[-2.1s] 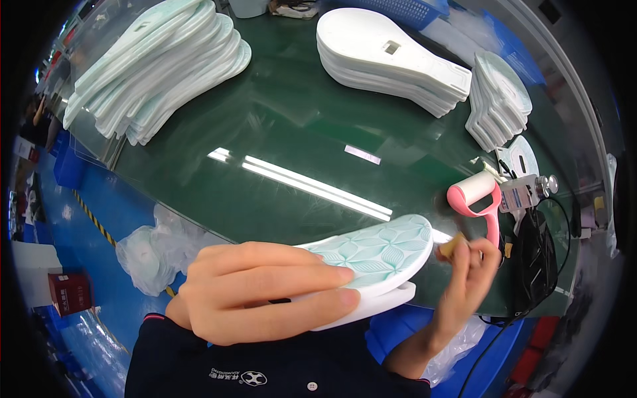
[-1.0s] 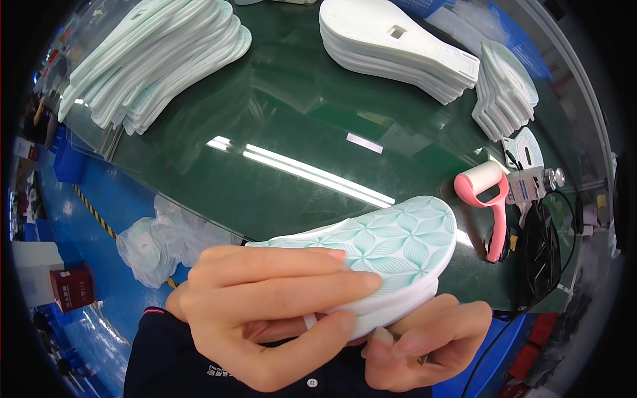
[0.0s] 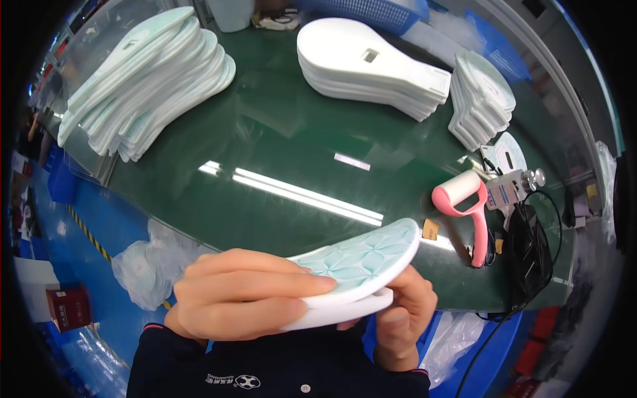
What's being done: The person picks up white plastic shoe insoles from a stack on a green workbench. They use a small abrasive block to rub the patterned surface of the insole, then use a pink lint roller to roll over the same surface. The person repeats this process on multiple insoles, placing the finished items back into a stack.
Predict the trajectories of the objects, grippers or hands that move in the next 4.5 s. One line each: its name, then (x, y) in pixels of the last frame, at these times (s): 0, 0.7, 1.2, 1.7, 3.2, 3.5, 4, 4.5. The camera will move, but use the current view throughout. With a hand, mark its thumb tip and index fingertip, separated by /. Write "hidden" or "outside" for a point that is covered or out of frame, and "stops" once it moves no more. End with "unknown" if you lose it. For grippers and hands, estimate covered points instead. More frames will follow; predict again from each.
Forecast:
white insole with mint pattern: (343, 274) (310, 116) (352, 229) (340, 184) (367, 48) stops
white insole with mint pattern: (127, 52) (127, 52) (127, 52) (127, 52) (113, 63) outside (364, 219) (402, 208)
left hand: (307, 310)/(301, 299) (208, 178)/(199, 122) (231, 188)/(274, 174) (240, 164)/(257, 142) (168, 19)/(163, 17) unknown
right hand: (376, 314)/(369, 273) (464, 234)/(474, 219) (478, 215)/(493, 204) (466, 196)/(478, 188) (410, 215)/(413, 180) (371, 245)/(379, 198) (393, 317)/(397, 215) (513, 258)/(474, 206)

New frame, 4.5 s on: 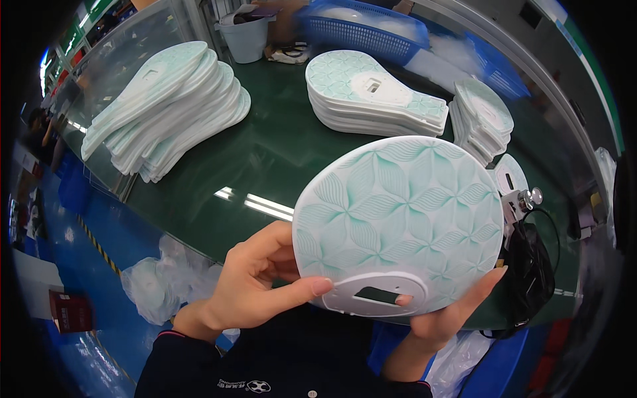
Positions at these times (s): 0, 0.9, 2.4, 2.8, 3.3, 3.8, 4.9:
white insole with mint pattern: (396, 234) (404, 248) (370, 252) (353, 255) (342, 255) (338, 250) (341, 242)
pink lint roller: (472, 232) (472, 232) (472, 232) (474, 221) (503, 207) (497, 206) (492, 203)
left hand: (323, 285)/(323, 234) (285, 287)/(319, 267) (247, 293)/(285, 218) (258, 243)/(310, 211) (256, 262)/(310, 223) (251, 250)/(306, 211) (238, 233)/(312, 175)
right hand: (502, 273)/(468, 228) (490, 293)/(486, 252) (484, 279)/(462, 236) (480, 241)/(495, 229) (512, 259)/(524, 241) (505, 250)/(511, 235) (495, 235)/(498, 227)

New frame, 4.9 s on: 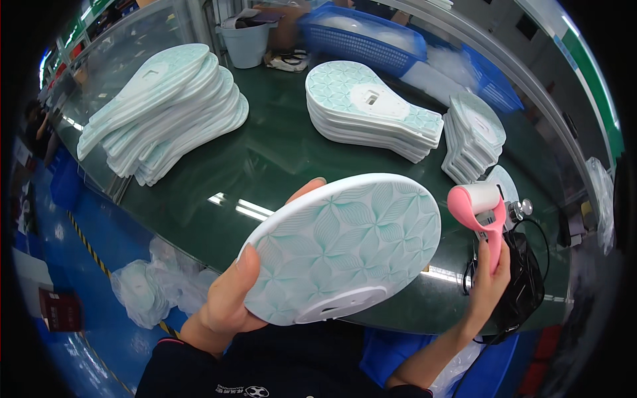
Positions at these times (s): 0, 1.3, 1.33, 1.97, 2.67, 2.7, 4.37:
white insole with mint pattern: (343, 254) (353, 287) (353, 287) (350, 297) (346, 293) (345, 293) (329, 255)
pink lint roller: (482, 213) (470, 219) stops
left hand: (249, 246)/(312, 188) (284, 320)/(337, 233) (285, 322)/(339, 234) (283, 326)/(355, 247) (279, 312)/(352, 243) (276, 309)/(349, 241) (205, 229)/(301, 185)
right hand: (484, 243)/(487, 236) (387, 300)/(448, 277) (382, 300)/(441, 278) (376, 290)/(435, 280) (387, 283)/(439, 269) (395, 281)/(448, 265) (483, 261)/(490, 248)

